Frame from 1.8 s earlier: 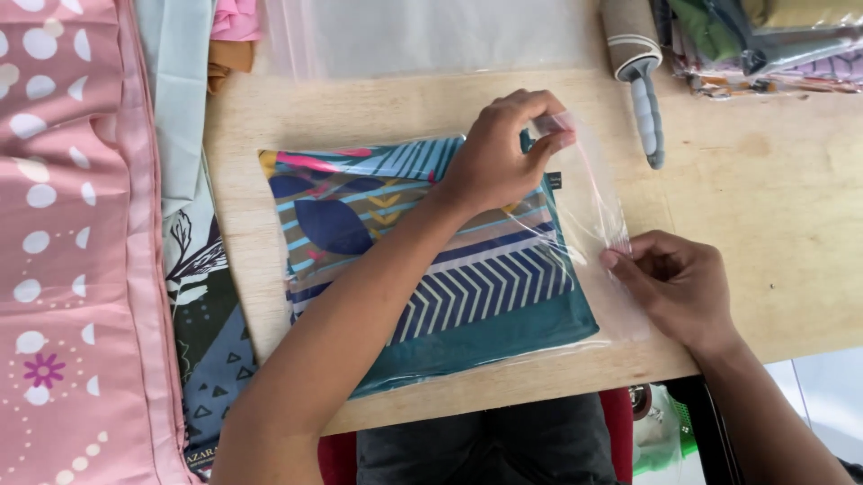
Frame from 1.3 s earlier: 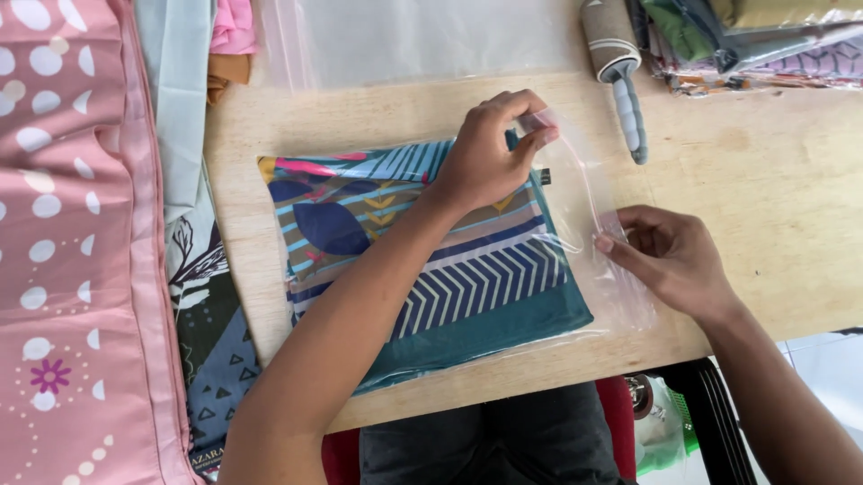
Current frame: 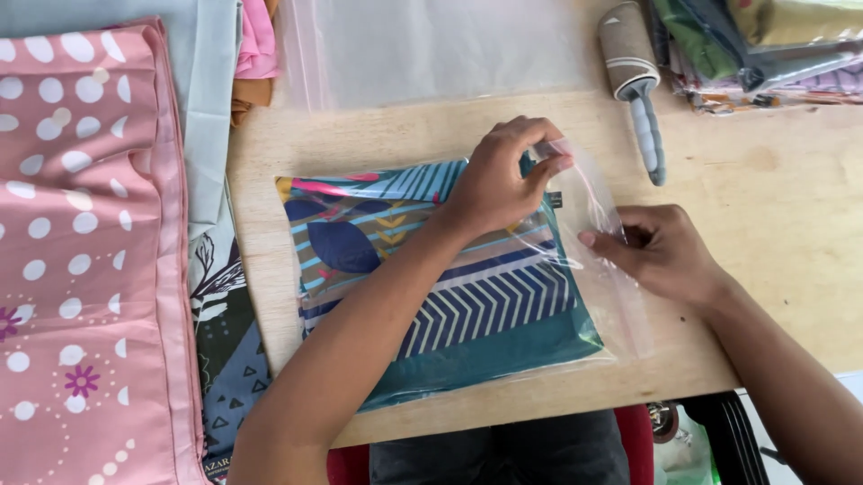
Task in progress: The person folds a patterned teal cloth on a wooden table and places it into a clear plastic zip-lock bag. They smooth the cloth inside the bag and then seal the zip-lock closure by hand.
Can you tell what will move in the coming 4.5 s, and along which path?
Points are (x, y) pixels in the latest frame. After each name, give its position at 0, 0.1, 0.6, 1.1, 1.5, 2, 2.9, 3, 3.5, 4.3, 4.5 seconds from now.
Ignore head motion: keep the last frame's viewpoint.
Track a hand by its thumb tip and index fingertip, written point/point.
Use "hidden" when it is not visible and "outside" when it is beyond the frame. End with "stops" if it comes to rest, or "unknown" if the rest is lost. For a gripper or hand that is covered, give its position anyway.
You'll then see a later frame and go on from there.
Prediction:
left hand: (572, 159)/(563, 159) (573, 160)/(563, 159) (572, 155)/(564, 155) (572, 153)/(563, 157) (574, 168)/(570, 152) (579, 171)/(583, 148) (573, 158)/(575, 137) (570, 158)/(572, 138) (574, 151)/(571, 128) (569, 158)/(565, 132) (569, 152)/(555, 155)
right hand: (583, 238)/(622, 259) (582, 239)/(622, 260) (588, 218)/(603, 234) (587, 216)/(592, 207) (582, 214)/(587, 211) (566, 200)/(574, 201) (580, 210)/(597, 226) (584, 211)/(600, 230) (589, 219)/(614, 250) (605, 281)/(641, 301) (610, 279)/(624, 302)

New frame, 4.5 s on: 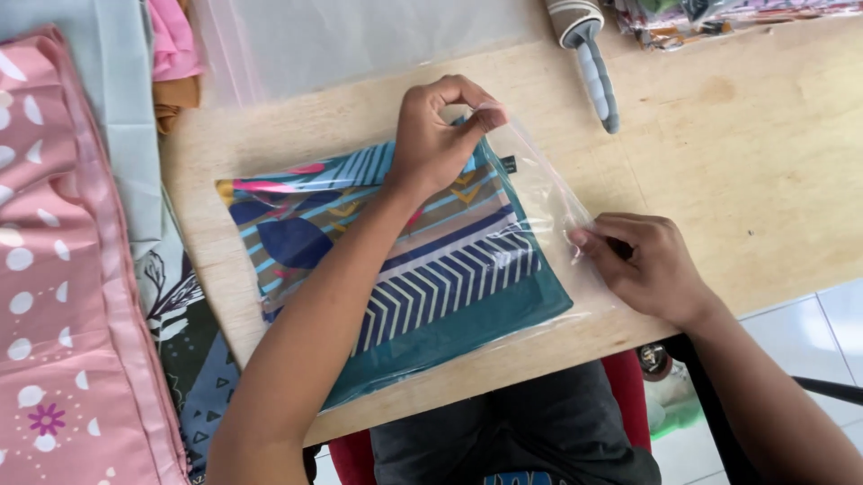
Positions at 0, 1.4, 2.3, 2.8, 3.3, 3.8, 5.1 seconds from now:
clear zip-lock bag with patterned teal cloth: (411, 257) (419, 257) (419, 258) (418, 258) (418, 259) (418, 258) (436, 258)
left hand: (511, 110)/(498, 115) (493, 86)/(491, 96) (502, 90)/(498, 98) stops
right hand: (572, 236)/(589, 258) (594, 276)/(647, 310) (601, 286)/(625, 306) (598, 283)/(621, 299) (600, 288)/(621, 304) (599, 280)/(612, 284) (615, 260)/(626, 284)

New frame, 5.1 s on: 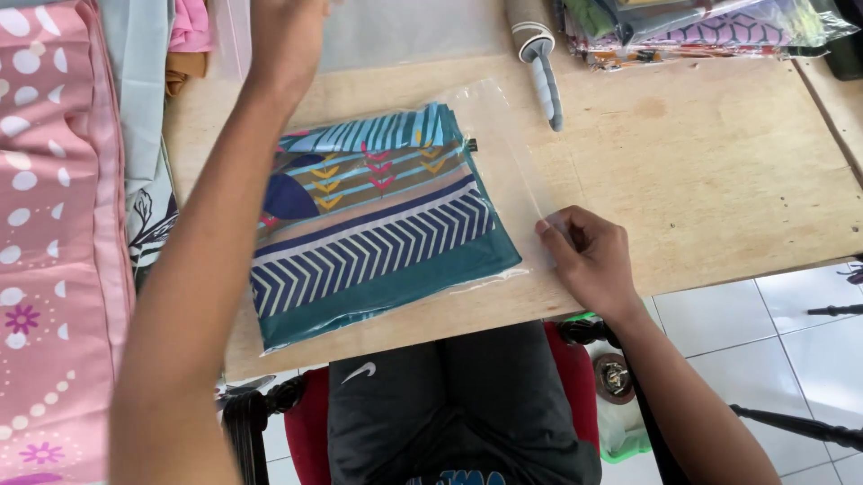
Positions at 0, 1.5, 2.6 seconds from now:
clear zip-lock bag with patterned teal cloth: (391, 216) (405, 227) outside
right hand: (542, 227)/(551, 248) (429, 124)/(436, 109) outside

